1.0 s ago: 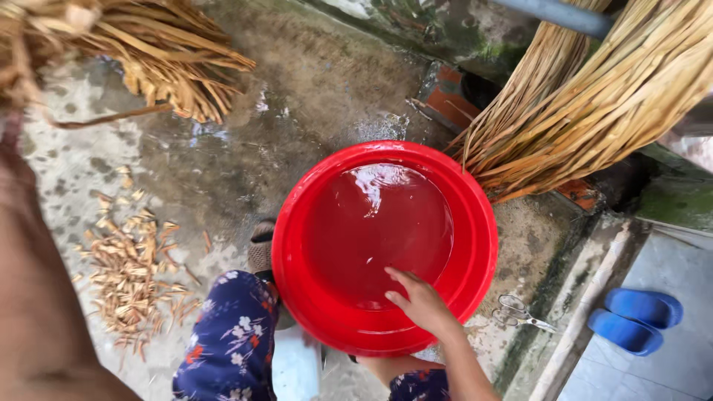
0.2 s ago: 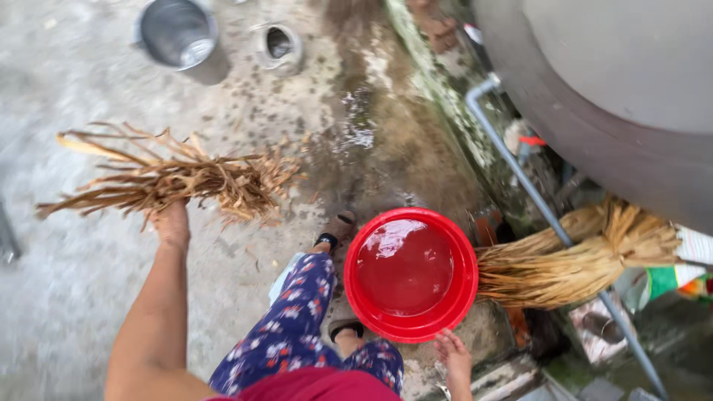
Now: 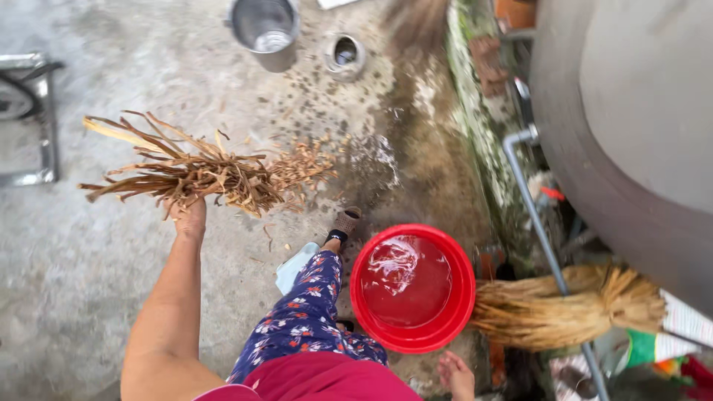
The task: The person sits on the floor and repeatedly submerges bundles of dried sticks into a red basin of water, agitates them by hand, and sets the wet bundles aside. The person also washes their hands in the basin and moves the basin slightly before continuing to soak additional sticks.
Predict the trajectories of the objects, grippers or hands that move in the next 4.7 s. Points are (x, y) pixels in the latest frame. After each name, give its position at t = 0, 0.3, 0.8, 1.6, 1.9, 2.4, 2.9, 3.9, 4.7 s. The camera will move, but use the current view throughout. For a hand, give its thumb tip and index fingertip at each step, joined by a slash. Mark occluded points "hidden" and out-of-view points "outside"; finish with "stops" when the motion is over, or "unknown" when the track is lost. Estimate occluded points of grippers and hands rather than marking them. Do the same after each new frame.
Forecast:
short bundle of dried stalks: (200, 176) (205, 183) (316, 157) (364, 115) (401, 124) (464, 118) (444, 81) hidden hidden
left hand: (198, 171)/(197, 170) (212, 181)/(208, 182) (309, 174)/(309, 161) (374, 119)/(377, 107) (404, 147)/(414, 122) (491, 137)/(495, 105) (422, 137)/(419, 120) (55, 122)/outside outside
right hand: (444, 347)/(443, 340) (457, 337)/(457, 333) (429, 336)/(429, 328) (415, 321)/(414, 314) (405, 323)/(405, 318) (449, 309)/(447, 304) (464, 209)/(460, 208) (223, 87)/(225, 89) outside

